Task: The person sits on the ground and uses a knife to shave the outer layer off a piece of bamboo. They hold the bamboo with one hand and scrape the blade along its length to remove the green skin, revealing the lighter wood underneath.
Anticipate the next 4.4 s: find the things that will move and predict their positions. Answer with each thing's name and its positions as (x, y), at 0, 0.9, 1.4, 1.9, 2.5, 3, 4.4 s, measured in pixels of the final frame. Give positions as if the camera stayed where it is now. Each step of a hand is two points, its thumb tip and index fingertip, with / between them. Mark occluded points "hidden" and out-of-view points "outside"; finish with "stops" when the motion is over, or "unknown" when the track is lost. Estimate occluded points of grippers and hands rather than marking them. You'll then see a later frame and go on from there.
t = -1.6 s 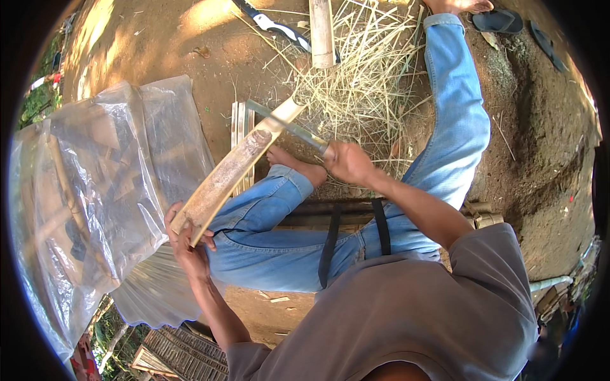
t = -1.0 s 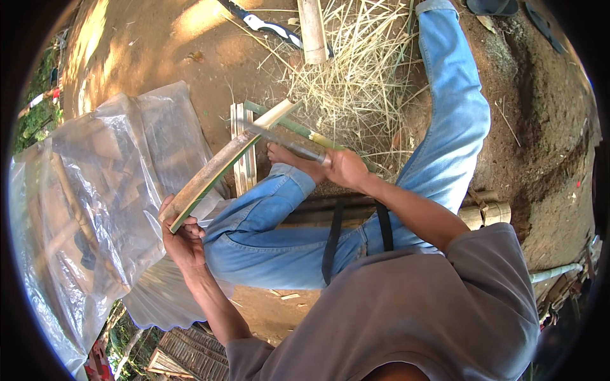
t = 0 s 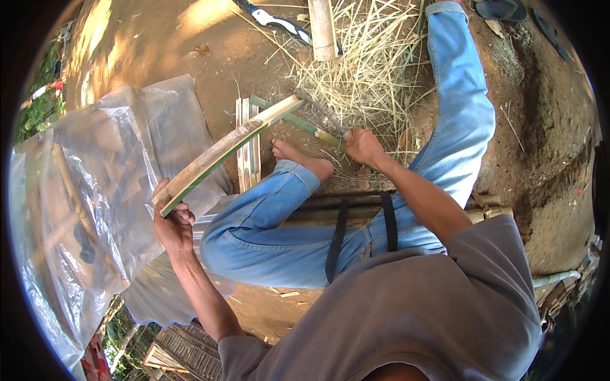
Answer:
split bamboo half with green skin: (221, 150) (227, 157) (235, 168) (232, 164) (214, 206) (238, 159) (225, 153)
long steel knife with wooden handle: (331, 118) (335, 119) (307, 122) (307, 123) (349, 108) (349, 108) (345, 99)
left hand: (164, 198)/(166, 180) (175, 206)/(177, 190) (190, 215)/(195, 209) (190, 216)/(194, 210) (173, 222)/(174, 204) (140, 162)/(151, 141) (187, 189)/(185, 185)
right hand: (344, 140)/(350, 140) (352, 142)/(357, 141) (333, 142)/(333, 137) (332, 139)/(337, 134) (326, 153)/(325, 115) (316, 169)/(320, 157) (347, 103)/(354, 104)

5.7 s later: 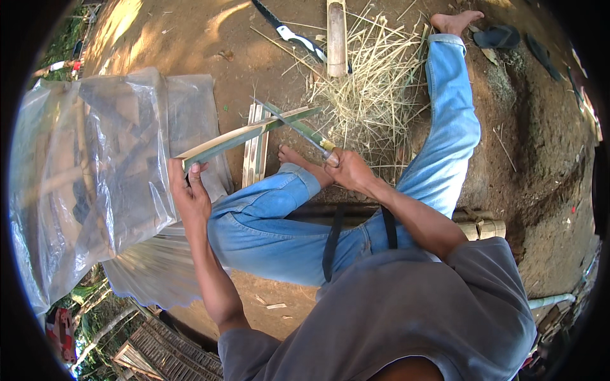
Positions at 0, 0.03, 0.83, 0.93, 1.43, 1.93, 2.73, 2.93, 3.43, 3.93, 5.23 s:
split bamboo half with green skin: (240, 136) (241, 134) (244, 124) (246, 121) (250, 142) (247, 139) (264, 154) (264, 152) (262, 151) (255, 148) (270, 157)
long steel knife with wooden handle: (307, 136) (310, 135) (327, 128) (343, 125) (323, 137) (329, 135) (298, 159) (309, 141) (322, 123) (326, 124) (304, 160)
left hand: (192, 160)/(192, 157) (192, 160)/(193, 158) (182, 148)/(184, 150) (182, 146)/(184, 147) (215, 184)/(210, 181) (208, 178)/(203, 179) (237, 200)/(231, 200) (236, 201)/(230, 201) (233, 201)/(227, 204) (222, 192)/(217, 201) (243, 210)/(210, 199)
right hand: (325, 169)/(330, 164) (327, 168)/(333, 164) (348, 147)/(352, 150) (352, 144)/(356, 147) (338, 170)/(343, 170) (349, 155)/(353, 154) (332, 175)/(335, 169) (334, 166)/(338, 161) (339, 149)/(341, 148) (343, 140)/(348, 141) (336, 181)/(339, 174)

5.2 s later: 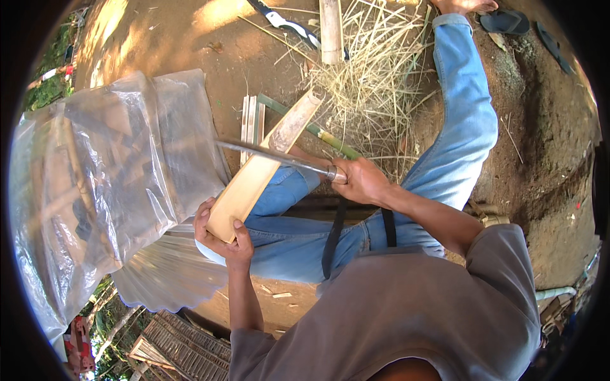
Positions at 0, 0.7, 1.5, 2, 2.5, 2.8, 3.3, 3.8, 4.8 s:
split bamboo half with green skin: (262, 164) (263, 162) (247, 157) (252, 162) (252, 162) (250, 158) (243, 153) (240, 152) (231, 146)
long steel knife with wooden handle: (299, 163) (312, 136) (293, 154) (297, 153) (305, 138) (309, 132) (313, 119) (304, 133) (308, 147)
left hand: (237, 221)/(203, 214) (236, 223)/(201, 218) (225, 204)/(182, 195) (231, 210)/(191, 204) (228, 212)/(189, 207) (220, 210)/(183, 204) (206, 205)/(176, 199) (200, 204)/(174, 197) (192, 182)/(167, 175)
right hand: (335, 180)/(338, 173) (345, 147)/(348, 148) (324, 175)/(318, 163) (328, 170)/(330, 165) (338, 147)/(341, 145) (340, 145)/(342, 143) (337, 142)/(338, 138) (338, 141)/(341, 138) (339, 167)/(340, 165)

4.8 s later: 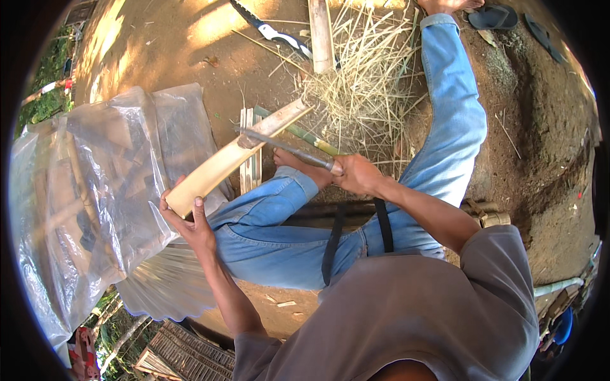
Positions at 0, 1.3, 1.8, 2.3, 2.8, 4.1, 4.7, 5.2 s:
split bamboo half with green skin: (230, 156) (232, 135) (254, 120) (238, 121) (240, 114) (229, 125) (230, 125) (233, 122)
long steel knife with wooden handle: (305, 155) (297, 143) (313, 125) (315, 126) (318, 126) (293, 151) (337, 133) (318, 139)
left hand: (193, 192)/(169, 186) (185, 173)/(175, 164) (246, 121)/(231, 108) (239, 127)/(223, 113) (232, 117)/(213, 104) (167, 136)/(153, 131) stops
right hand: (335, 174)/(336, 172) (327, 168)/(330, 161) (324, 152)/(326, 150) (326, 153)/(326, 150) (325, 156)/(326, 152) (322, 176)/(324, 167) (349, 159)/(351, 157) (338, 168)/(341, 165)

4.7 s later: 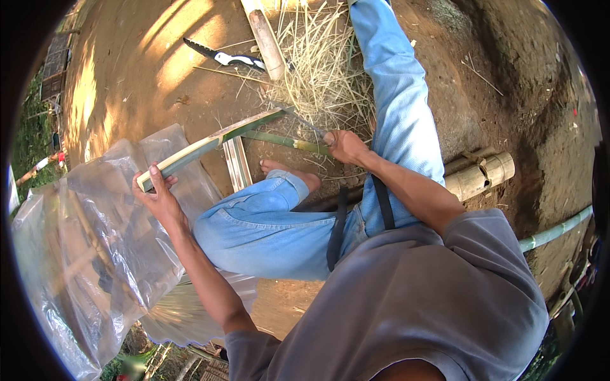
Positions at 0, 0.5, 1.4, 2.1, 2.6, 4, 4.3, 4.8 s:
long steel knife with wooden handle: (310, 127) (291, 137) (305, 125) (276, 168) (291, 161) (299, 137) (300, 134) (310, 116)
left hand: (151, 165)/(141, 169) (151, 165)/(143, 170) (151, 165)/(143, 171) (161, 176)/(142, 169) (166, 175)/(143, 167) (181, 178)/(149, 167) (179, 178)/(148, 168) (175, 174)/(144, 164)
right hand: (328, 147)/(330, 145) (318, 158)/(321, 155) (325, 149)/(325, 144) (312, 180)/(316, 174) (330, 177)/(332, 172) (331, 157)/(331, 150) (331, 155)/(331, 147) (332, 140)/(335, 135)

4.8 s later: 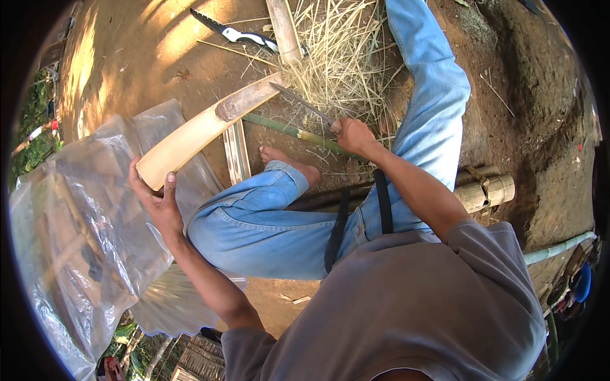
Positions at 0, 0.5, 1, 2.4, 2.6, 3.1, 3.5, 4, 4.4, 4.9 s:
split bamboo half with green skin: (204, 128) (203, 126) (205, 137) (201, 109) (200, 109) (200, 109) (203, 111) (201, 116) (182, 101) (190, 103)
long steel knife with wooden handle: (316, 110) (322, 106) (321, 119) (316, 87) (315, 84) (324, 81) (329, 95) (332, 108) (334, 105) (327, 116)
left hand: (171, 170)/(137, 158) (168, 168)/(137, 156) (163, 173)/(141, 159) (130, 83)/(129, 61) (129, 85)/(128, 64) (128, 81)/(127, 60) (136, 82)/(136, 61) (137, 91)/(132, 69) (137, 77)/(131, 65) (146, 82)/(138, 69)
right hand: (338, 138)/(340, 132) (341, 125)/(346, 128) (338, 153)/(344, 150) (343, 108)/(367, 105) (342, 107)/(366, 101) (349, 102)/(372, 95) (352, 108)/(371, 100) (351, 115)/(367, 108) (350, 116)/(362, 110) (340, 128)/(356, 124)

